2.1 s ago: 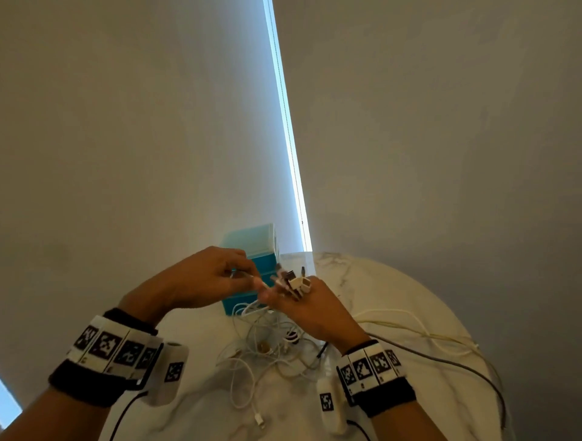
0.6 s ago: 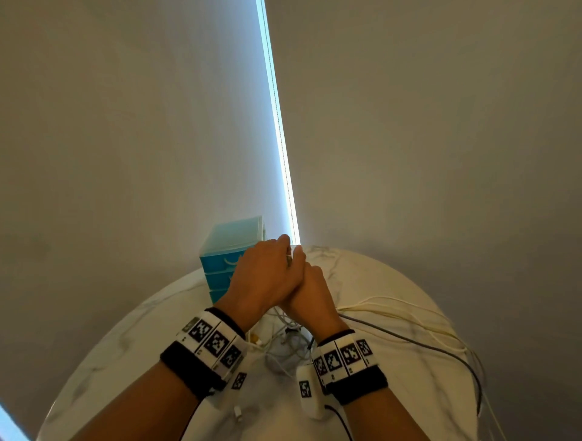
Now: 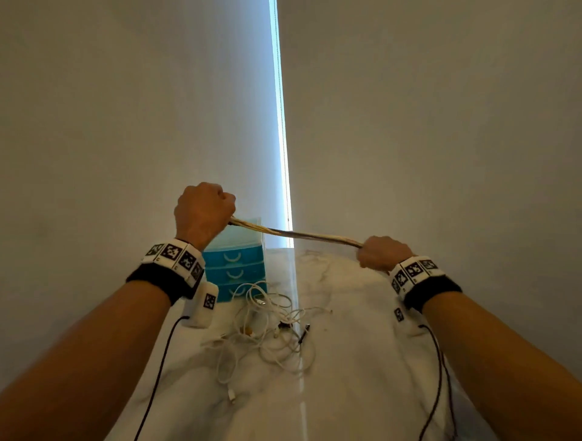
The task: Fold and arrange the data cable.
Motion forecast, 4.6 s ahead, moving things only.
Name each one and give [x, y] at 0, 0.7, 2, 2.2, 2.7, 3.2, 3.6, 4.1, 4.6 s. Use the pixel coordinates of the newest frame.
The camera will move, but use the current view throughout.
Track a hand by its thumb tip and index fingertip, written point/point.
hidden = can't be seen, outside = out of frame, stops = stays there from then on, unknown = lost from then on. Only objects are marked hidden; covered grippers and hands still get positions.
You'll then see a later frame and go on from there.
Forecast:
bundle of data cables: [293, 234] [322, 239] [298, 274] [315, 266] [299, 270] [294, 273] [307, 263] [338, 263] [368, 268]
white data cable: [255, 323] [255, 323] [255, 323] [255, 323] [239, 285] [247, 283] [247, 250] [291, 286] [281, 287]
beige cable with black plug: [284, 332] [284, 332] [284, 332] [284, 332] [275, 322] [275, 320] [274, 317] [290, 331] [280, 321]
left hand: [228, 196]/[225, 210] [260, 176]/[258, 197] [226, 280]/[221, 284] [231, 336]/[212, 340] [229, 286]/[225, 269] [241, 290]/[238, 270] [247, 261]/[234, 242] [289, 312]/[280, 300] [236, 283]/[238, 296]
right hand: [358, 254]/[366, 265] [405, 250]/[411, 248] [289, 269]/[278, 290] [304, 260]/[293, 281] [276, 265]/[272, 285] [267, 278]/[267, 285] [283, 254]/[276, 268] [312, 252]/[315, 269] [350, 242]/[350, 266]

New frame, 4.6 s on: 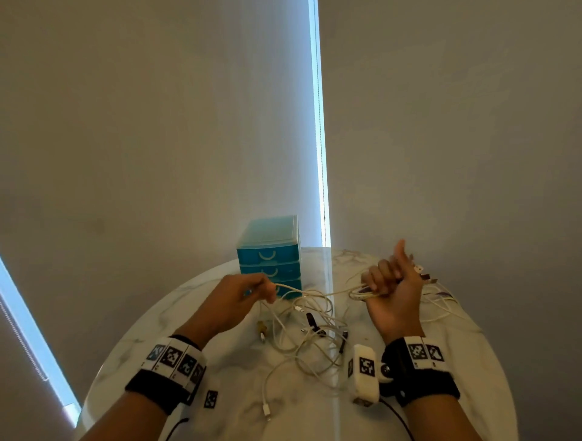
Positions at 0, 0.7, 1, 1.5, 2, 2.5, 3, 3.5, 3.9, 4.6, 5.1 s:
bundle of data cables: [418, 275] [356, 265] [358, 267] [408, 269] [332, 267] [335, 275] [384, 287] [399, 273] [368, 268] [303, 286] [330, 273]
white data cable: [318, 293] [304, 263] [297, 266] [313, 272] [278, 271] [287, 292] [313, 274] [305, 266] [296, 268] [249, 316] [293, 292]
beige cable with black plug: [316, 327] [319, 329] [315, 326] [303, 318] [290, 316] [300, 324] [286, 324] [285, 331] [284, 326] [274, 322] [294, 321]
left hand: [271, 284]/[272, 298] [302, 300]/[299, 286] [293, 298]/[296, 302] [281, 290]/[278, 297] [271, 282]/[269, 288] [296, 310]/[294, 305] [249, 299]/[252, 302] [266, 281]/[268, 256] [269, 274]/[278, 275] [242, 258]/[251, 249] [283, 286]/[286, 272]
right hand: [396, 244]/[397, 271] [334, 258]/[329, 265] [335, 258]/[330, 264] [377, 256]/[380, 267] [306, 267]/[307, 280] [303, 275]/[307, 280] [421, 243]/[417, 241] [375, 250]/[370, 244] [347, 251]/[332, 254] [279, 294]/[279, 287] [303, 268]/[303, 273]

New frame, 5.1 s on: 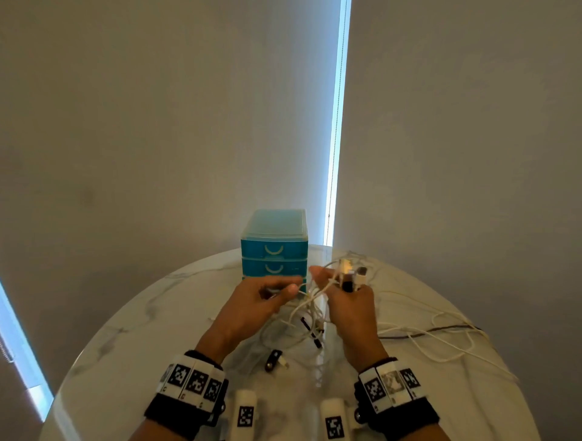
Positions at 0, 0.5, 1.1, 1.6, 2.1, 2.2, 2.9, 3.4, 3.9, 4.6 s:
bundle of data cables: [350, 276] [457, 289] [405, 271] [424, 266] [354, 252] [359, 246] [351, 232] [357, 244] [352, 251] [386, 217]
white data cable: [311, 296] [365, 276] [338, 267] [315, 220] [322, 259] [314, 245] hidden hidden hidden hidden
beige cable with black plug: [306, 327] [310, 319] [334, 344] stops
left hand: [295, 286]/[299, 270] [250, 290]/[254, 285] [309, 242]/[310, 259] [237, 194]/[255, 222] [313, 231]/[294, 268] [296, 220]/[292, 235] [346, 209]/[327, 191] [367, 212]/[346, 226] [352, 209]/[347, 227] [309, 157]/[306, 175]
right hand: [320, 269]/[319, 273] [441, 258]/[428, 248] [379, 256]/[367, 256] [395, 248]/[391, 272] [314, 270]/[325, 278] [328, 257]/[335, 267] [335, 238]/[344, 261] [314, 260]/[323, 265] [342, 252]/[353, 244] [467, 247]/[480, 253]

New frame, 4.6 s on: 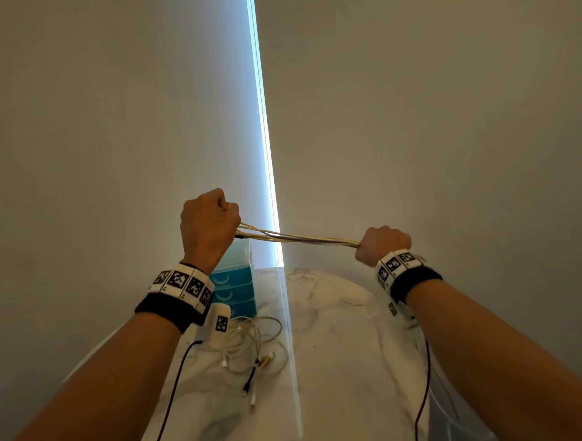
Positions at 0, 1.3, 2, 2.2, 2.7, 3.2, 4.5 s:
bundle of data cables: [296, 238] [263, 290] [288, 300] [276, 311] [296, 300] [311, 287] [299, 292]
white data cable: [255, 350] [255, 350] [252, 350] [249, 351] [219, 284] [280, 297] [272, 320]
left hand: [228, 204]/[227, 218] [273, 260]/[260, 273] [265, 365]/[251, 351] [246, 363]/[239, 349] [198, 223]/[197, 237] [282, 297]/[275, 304] [282, 269]/[283, 267]
right hand: [361, 250]/[370, 253] [253, 292]/[253, 308] [266, 297]/[264, 323] [258, 340]/[268, 334] [272, 312]/[275, 314] [289, 277]/[279, 283] [272, 286]/[273, 304]

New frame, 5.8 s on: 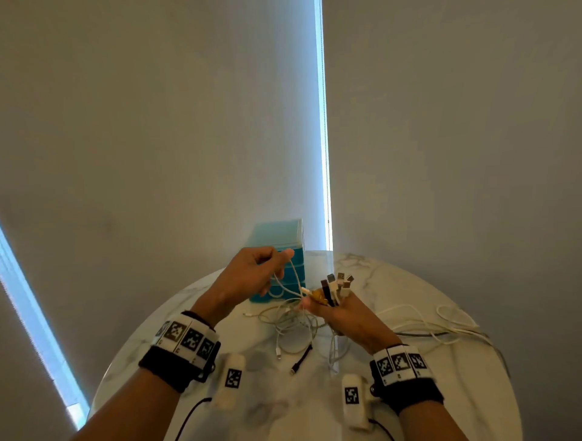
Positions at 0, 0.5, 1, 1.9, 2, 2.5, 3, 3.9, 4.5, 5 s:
bundle of data cables: [335, 289] [380, 268] [408, 271] [367, 288] [363, 288] [350, 292] [366, 289] [357, 288] [343, 295] [331, 305]
white data cable: [293, 277] [326, 247] [341, 265] [423, 288] [389, 271] [366, 299] [375, 248] hidden hidden hidden
beige cable with black plug: [294, 323] [294, 323] [294, 323] [294, 323] [294, 323] [294, 323] [294, 323] [294, 323] [294, 323] [264, 326]
left hand: [290, 249]/[281, 274] [308, 252]/[297, 230] [311, 255]/[315, 273] [453, 237]/[446, 231] [403, 245]/[397, 243] [375, 302]/[368, 283] [362, 238]/[351, 239] [277, 289]/[287, 294] [283, 317]/[276, 307] [284, 342]/[273, 328]
right hand: [305, 298]/[305, 307] [350, 260]/[350, 277] [383, 251]/[376, 267] [340, 312]/[348, 311] [336, 307]/[340, 312] [332, 311]/[331, 300] [340, 302]/[349, 308] [336, 278]/[338, 300] [311, 303]/[331, 316] [310, 330]/[315, 332]

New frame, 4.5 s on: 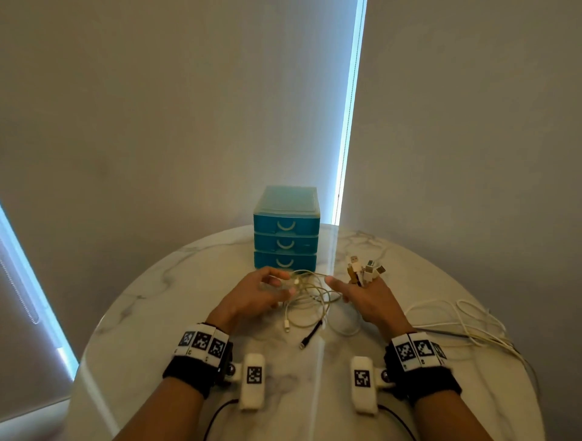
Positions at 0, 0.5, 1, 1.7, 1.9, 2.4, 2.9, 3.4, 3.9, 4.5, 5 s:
bundle of data cables: [365, 272] [348, 281] [372, 264] [404, 264] [405, 261] [392, 257] [398, 254] [362, 266] [384, 267] [389, 264] [388, 261]
beige cable with black plug: [309, 298] [304, 299] [318, 288] [306, 257] [307, 257] [328, 297] [322, 316] [307, 284] [284, 240] [279, 238] [328, 254]
short white cable: [318, 316] [318, 316] [307, 309] [327, 317] [327, 317] [327, 317] [327, 317] [327, 317] [335, 306] [345, 304] [339, 307]
left hand: [296, 288]/[288, 277] [293, 314]/[282, 298] [299, 277]/[294, 268] [247, 240]/[255, 242] [241, 240]/[252, 242] [290, 259]/[292, 296] [310, 308]/[302, 312] [298, 262]/[301, 276] [206, 224]/[218, 228] [212, 236]/[230, 234] [307, 245]/[322, 253]
right hand: [329, 277]/[347, 292] [323, 304]/[328, 307] [338, 275]/[344, 284] [373, 257]/[374, 267] [375, 260]/[383, 272] [357, 263]/[356, 264] [366, 269]/[367, 267] [326, 270]/[334, 275] [361, 266]/[364, 282] [359, 251]/[353, 268] [352, 250]/[351, 278]

